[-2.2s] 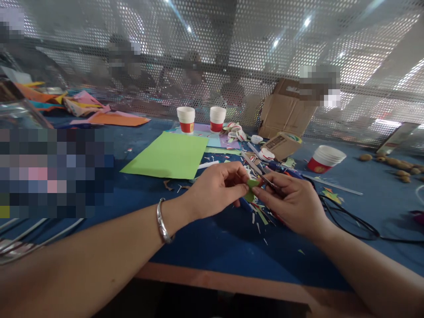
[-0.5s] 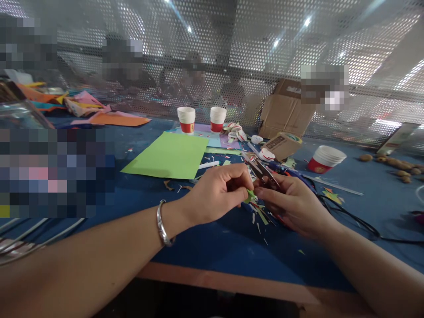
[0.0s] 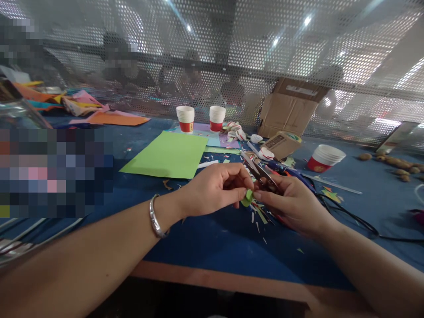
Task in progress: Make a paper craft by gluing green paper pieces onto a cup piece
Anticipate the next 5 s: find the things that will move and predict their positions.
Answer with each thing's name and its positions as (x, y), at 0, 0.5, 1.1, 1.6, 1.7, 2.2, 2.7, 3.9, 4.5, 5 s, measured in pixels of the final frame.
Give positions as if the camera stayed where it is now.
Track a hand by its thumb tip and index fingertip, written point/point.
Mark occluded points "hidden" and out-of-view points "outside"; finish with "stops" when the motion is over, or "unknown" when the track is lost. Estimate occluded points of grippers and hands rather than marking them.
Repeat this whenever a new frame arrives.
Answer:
red-handled scissors: (269, 178) (265, 181) (263, 186) (262, 186) (261, 182) (264, 176) (276, 172) (270, 174) stops
small green paper piece: (248, 197) (248, 201) (250, 208) (251, 207) (249, 202) (249, 195) (254, 183) (248, 176) stops
left hand: (251, 194)/(252, 190) (248, 200)/(251, 199) (243, 206)/(248, 210) (244, 204)/(249, 207) (246, 200)/(248, 198) (250, 198)/(245, 182) (258, 188)/(248, 197) (254, 174)/(243, 178) (251, 170)/(242, 179) (256, 177)/(244, 179)
right hand: (250, 199)/(254, 195) (250, 198)/(252, 197) (249, 204)/(250, 204) (246, 204)/(250, 202) (247, 199)/(251, 199) (246, 193)/(253, 194) (254, 179)/(259, 180) (249, 185)/(254, 185) stops

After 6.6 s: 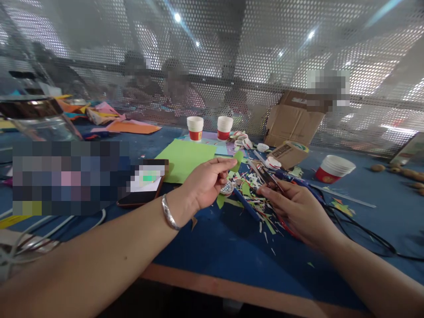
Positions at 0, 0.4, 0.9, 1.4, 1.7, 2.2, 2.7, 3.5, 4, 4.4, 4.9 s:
red-handled scissors: (273, 183) (259, 218) (255, 230) (257, 234) (265, 222) (273, 187) (278, 186) (283, 183) (279, 186) (283, 187) (284, 187)
small green paper piece: (237, 161) (239, 171) (231, 217) (236, 208) (245, 182) (258, 189) (260, 191) (264, 191) (260, 194) (265, 198) (261, 200)
left hand: (238, 161)/(231, 163) (238, 174)/(232, 178) (233, 211)/(224, 218) (238, 202)/(230, 209) (245, 179)/(240, 186) (264, 186)/(255, 192) (268, 192)/(265, 196) (265, 196)/(264, 191) (268, 194)/(256, 194) (263, 192)/(262, 196) (264, 196)/(261, 197)
right hand: (260, 188)/(259, 194) (250, 222)/(251, 223) (254, 236)/(247, 230) (257, 240)/(248, 230) (261, 226)/(256, 222) (264, 191)/(265, 191) (264, 190)/(266, 192) (267, 187)/(267, 186) (264, 190)/(265, 192) (267, 189)/(268, 191) (264, 194)/(268, 191)

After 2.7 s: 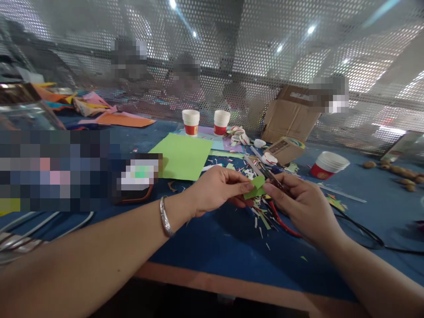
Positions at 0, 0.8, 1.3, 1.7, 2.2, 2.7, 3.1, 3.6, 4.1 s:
small green paper piece: (256, 187) (260, 187) (256, 190) (261, 194) (257, 196) (258, 197) (259, 186) (261, 187) (257, 200)
left hand: (264, 188)/(261, 192) (261, 192)/(260, 187) (264, 191)/(252, 190) (259, 188)/(258, 192) (260, 192)/(257, 194) (265, 195)/(255, 197) (264, 186)/(254, 188) (267, 189)/(256, 191) (264, 198)/(255, 197)

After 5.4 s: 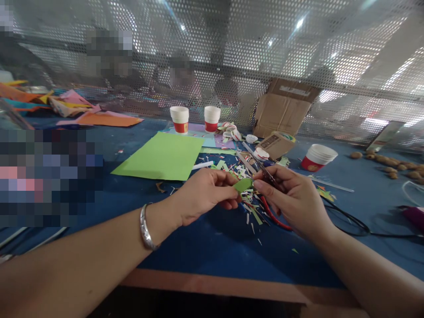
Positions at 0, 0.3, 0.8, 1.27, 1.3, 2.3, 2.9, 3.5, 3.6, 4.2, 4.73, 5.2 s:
red-handled scissors: (267, 177) (263, 180) (261, 187) (262, 187) (262, 187) (264, 181) (268, 176) (266, 178) (266, 178) (264, 179) (261, 178) (257, 178)
small green paper piece: (243, 185) (242, 191) (246, 195) (246, 197) (246, 197) (248, 188) (249, 185) (247, 187) (246, 186) (242, 182) (241, 179) (235, 171)
left hand: (244, 194)/(244, 193) (240, 201)/(241, 196) (241, 205)/(245, 203) (246, 193)/(248, 197) (246, 189)/(248, 195) (252, 186)/(248, 184) (250, 183)/(246, 181) (251, 186)/(245, 184) (251, 184)/(245, 182) (249, 184)/(240, 176) (239, 179)/(233, 177) (232, 170)/(228, 169)
right hand: (252, 182)/(254, 181) (247, 193)/(249, 183) (244, 206)/(246, 187) (245, 205)/(251, 189) (246, 204)/(252, 188) (247, 196)/(252, 183) (254, 185)/(255, 179) (251, 188)/(253, 180) (251, 188)/(253, 180) (251, 186)/(251, 180) (249, 185)/(250, 180) (255, 177)/(251, 181)

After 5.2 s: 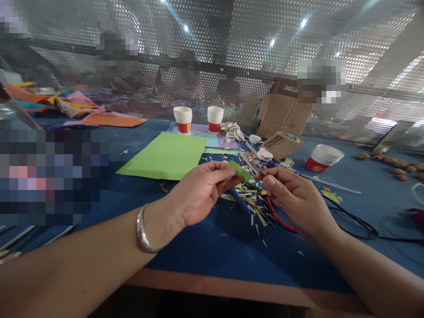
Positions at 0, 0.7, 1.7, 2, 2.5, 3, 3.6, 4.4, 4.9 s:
small green paper piece: (240, 171) (243, 172) (244, 173) (245, 174) (245, 175) (245, 176) (246, 177) stops
left hand: (236, 170)/(232, 169) (241, 171)/(238, 169) (241, 174)/(235, 171) (242, 176)/(233, 170) (242, 175)/(228, 169) (244, 177)/(229, 168) (244, 176)/(227, 167) (246, 179)/(222, 176) (247, 179)/(220, 176)
right hand: (260, 178)/(256, 181) (252, 185)/(252, 185) (253, 187)/(254, 190) (254, 187)/(256, 191) (253, 186)/(254, 192) (252, 188)/(255, 192) (253, 187)/(256, 194) stops

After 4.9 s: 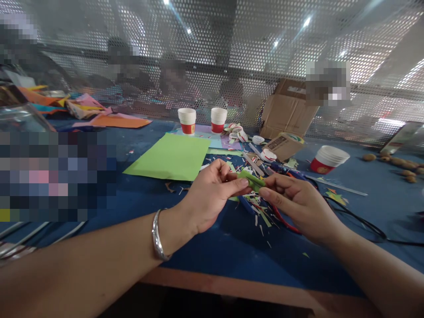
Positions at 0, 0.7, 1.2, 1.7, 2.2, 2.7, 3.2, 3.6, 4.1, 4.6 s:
red-handled scissors: (266, 186) (266, 187) (265, 186) (267, 188) (266, 188) (266, 188) (268, 181) (270, 178) (265, 181) (267, 182)
small green paper piece: (252, 180) (252, 180) (252, 180) (253, 182) (252, 183) (253, 184) (243, 183) (236, 178) (251, 188) (255, 197)
left hand: (252, 180)/(225, 177) (254, 182)/(225, 178) (252, 182)/(226, 177) (253, 184)/(226, 178) (252, 185)/(225, 180) (254, 187)/(227, 179) (246, 181)/(225, 171) (238, 183)/(236, 173) (255, 198)/(252, 172) (257, 196)/(245, 171)
right hand: (256, 189)/(262, 197) (257, 188)/(263, 198) (258, 189)/(264, 199) (257, 190)/(264, 199) (257, 190)/(262, 199) (257, 191)/(264, 201) (262, 182)/(264, 187) (259, 184)/(266, 182) (254, 192)/(255, 188) (254, 193)/(259, 195)

